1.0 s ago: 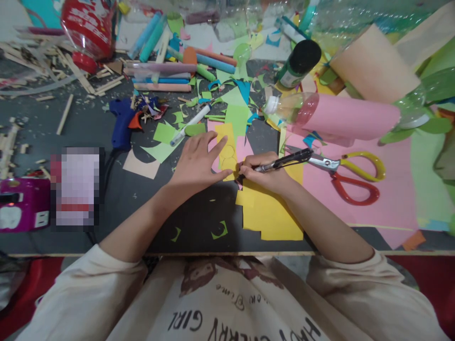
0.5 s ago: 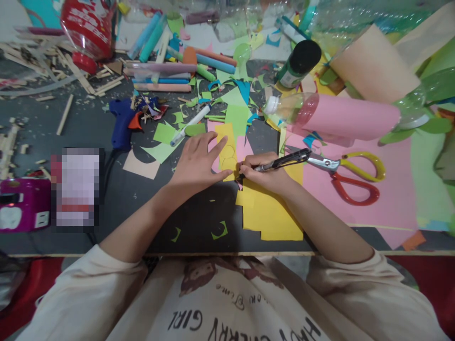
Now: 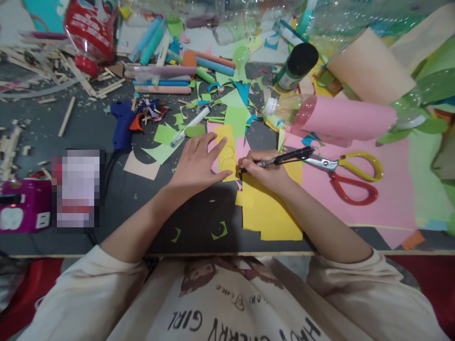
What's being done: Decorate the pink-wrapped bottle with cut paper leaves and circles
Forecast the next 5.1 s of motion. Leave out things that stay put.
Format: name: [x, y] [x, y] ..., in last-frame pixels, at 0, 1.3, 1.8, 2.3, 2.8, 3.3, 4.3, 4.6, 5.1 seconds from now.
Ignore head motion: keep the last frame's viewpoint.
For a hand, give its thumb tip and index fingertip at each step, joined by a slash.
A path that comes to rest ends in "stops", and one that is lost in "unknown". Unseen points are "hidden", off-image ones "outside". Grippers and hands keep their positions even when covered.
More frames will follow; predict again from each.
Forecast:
black and silver pen: [277, 160] [273, 160] [270, 162] [270, 162] stops
yellow paper strip with drawn outlines: [227, 152] [233, 179] stops
left hand: [229, 171]/[225, 141] [236, 183]/[231, 152] [237, 184]/[232, 151] [237, 184]/[231, 150] [240, 184]/[231, 148] stops
right hand: [241, 161]/[254, 174] [233, 158]/[246, 170] [233, 163]/[245, 173] [234, 164]/[245, 173] [233, 162]/[245, 172] [232, 162]/[243, 172] [231, 157]/[238, 164] [231, 154]/[239, 162] [235, 152]/[243, 160]

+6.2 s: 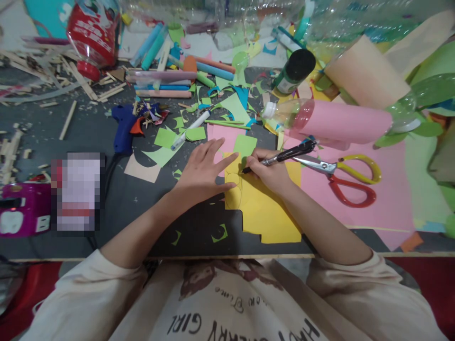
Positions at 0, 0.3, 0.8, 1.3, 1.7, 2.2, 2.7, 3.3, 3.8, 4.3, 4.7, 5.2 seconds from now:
black and silver pen: [279, 157] [278, 158] [277, 159] [282, 155] [283, 154] [282, 155] [278, 155] [282, 153] [283, 151] [285, 149] [269, 160] [274, 158]
left hand: [239, 187]/[236, 155] [239, 186]/[236, 154] [239, 187]/[236, 155] [239, 187]/[236, 154] [239, 188]/[236, 155] [233, 184]/[234, 164] [234, 183]/[234, 169] [235, 184]/[234, 168] [235, 185]/[235, 169] [234, 185]/[234, 168] [233, 181]/[232, 175] [233, 182]/[232, 174]
right hand: [246, 158]/[260, 170] [246, 160]/[260, 171] [247, 159]/[259, 171] [251, 155]/[263, 167] [251, 152]/[262, 167] [250, 142]/[256, 158] [245, 146]/[252, 160] [248, 148]/[257, 162] [250, 147]/[258, 161] [250, 152]/[261, 163] [235, 154]/[238, 158] [241, 150]/[244, 156]

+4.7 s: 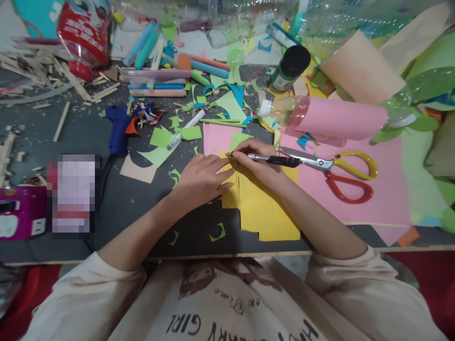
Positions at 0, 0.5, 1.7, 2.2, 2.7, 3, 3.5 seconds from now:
black and silver pen: [264, 158] [269, 156] [274, 163] [258, 156] [196, 189] stops
yellow paper strip with drawn outlines: [230, 179] [230, 179] [228, 175] [201, 134] [195, 132] [198, 138] [188, 143]
left hand: [230, 180]/[229, 174] [231, 181]/[229, 173] [227, 173]/[228, 138] [210, 147]/[197, 136] [208, 143]/[184, 126] [212, 144]/[199, 142] [211, 148]/[207, 163]
right hand: [231, 153]/[235, 157] [238, 148]/[240, 155] [238, 151]/[239, 142] [234, 155]/[239, 126] [246, 149]/[243, 139] [245, 150]/[243, 139] [341, 189]/[332, 165]

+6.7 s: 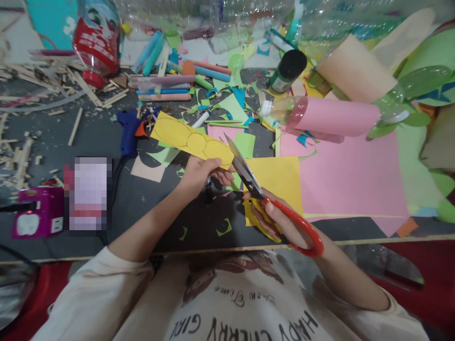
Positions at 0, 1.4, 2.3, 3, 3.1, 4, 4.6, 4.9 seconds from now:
yellow paper strip with drawn outlines: [193, 141] [208, 139] [211, 138] [221, 135] [222, 136] [219, 146] [226, 152] [226, 152]
left hand: [224, 162]/[227, 172] [230, 163]/[229, 175] [228, 162]/[225, 176] [226, 160]/[226, 173] [225, 160]/[226, 173] [221, 154]/[217, 163] [227, 157]/[212, 174] [228, 159]/[215, 175]

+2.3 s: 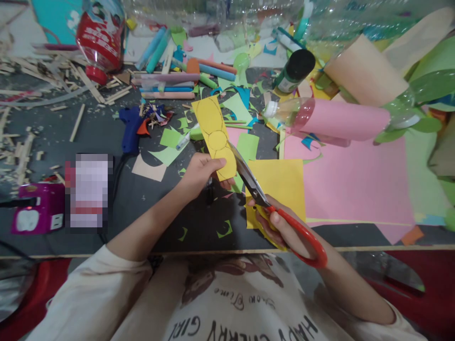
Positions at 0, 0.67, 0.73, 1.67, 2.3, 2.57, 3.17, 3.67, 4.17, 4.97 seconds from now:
yellow paper strip with drawn outlines: [215, 138] [225, 136] [225, 136] [223, 147] [229, 153] [229, 153] [223, 158] [223, 157] [224, 154] [226, 154]
left hand: [231, 163]/[227, 177] [229, 161]/[229, 174] [228, 161]/[229, 174] [224, 155]/[219, 164] [230, 158]/[214, 174] [231, 160]/[217, 176] [241, 173]/[231, 183] [243, 173]/[232, 183] [242, 169]/[227, 184] [232, 163]/[228, 177]

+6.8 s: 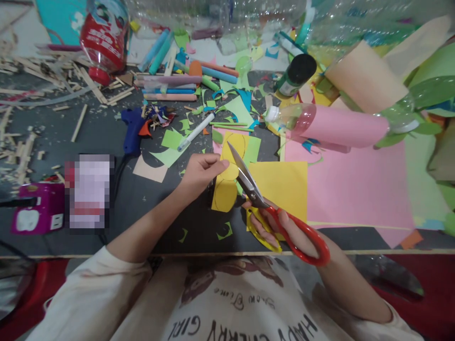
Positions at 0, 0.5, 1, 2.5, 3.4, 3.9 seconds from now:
yellow paper strip with drawn outlines: [229, 171] [236, 170] [236, 171] [231, 184] [225, 183] [220, 178]
scissors with red and yellow handles: hidden [256, 195] [255, 194] hidden [264, 195] [271, 197]
left hand: [231, 163]/[219, 176] [241, 170]/[227, 184] [238, 172]/[231, 178] [236, 168]/[231, 181] [235, 169]/[229, 177] [234, 167]/[227, 178]

